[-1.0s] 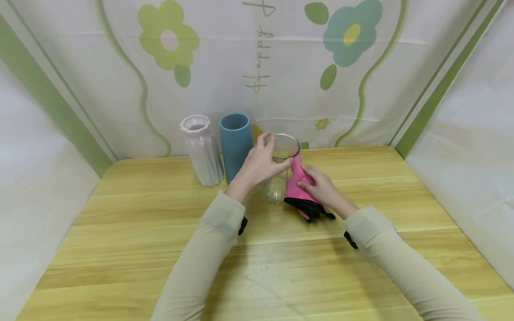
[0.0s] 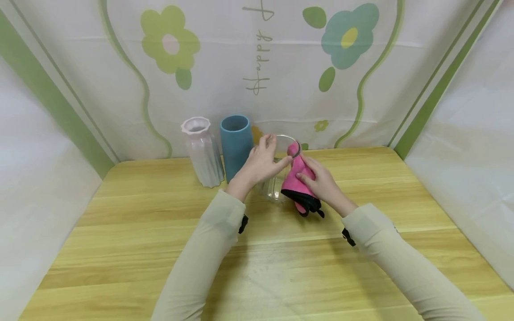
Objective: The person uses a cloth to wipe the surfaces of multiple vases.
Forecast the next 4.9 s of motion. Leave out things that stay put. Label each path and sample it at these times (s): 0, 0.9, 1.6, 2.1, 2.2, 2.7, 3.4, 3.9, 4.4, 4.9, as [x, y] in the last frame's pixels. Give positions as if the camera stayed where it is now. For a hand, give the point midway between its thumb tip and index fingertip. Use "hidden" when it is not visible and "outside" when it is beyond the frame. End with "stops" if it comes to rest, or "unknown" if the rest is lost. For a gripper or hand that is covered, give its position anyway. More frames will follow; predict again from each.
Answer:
right hand: [299, 163] [299, 164] [298, 174] [301, 160] [300, 159] [298, 167] [299, 164] [298, 163] [300, 169] [300, 157]

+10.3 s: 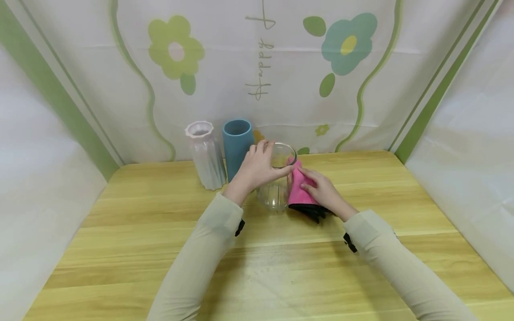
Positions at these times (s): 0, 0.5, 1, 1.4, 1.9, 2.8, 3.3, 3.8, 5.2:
clear glass vase: [276, 181] [276, 183] [274, 185] [269, 188] [258, 189] [232, 192] [206, 192] [181, 188] [164, 176]
left hand: [284, 154] [282, 155] [280, 158] [274, 161] [260, 165] [227, 168] [200, 167] [170, 162] [148, 148]
right hand: [301, 176] [307, 171] [309, 168] unknown

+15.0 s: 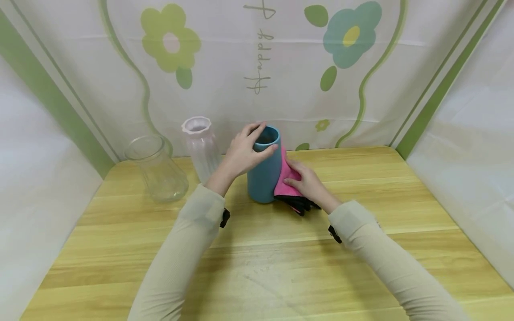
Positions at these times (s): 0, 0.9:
right hand: [285, 169] [285, 155]

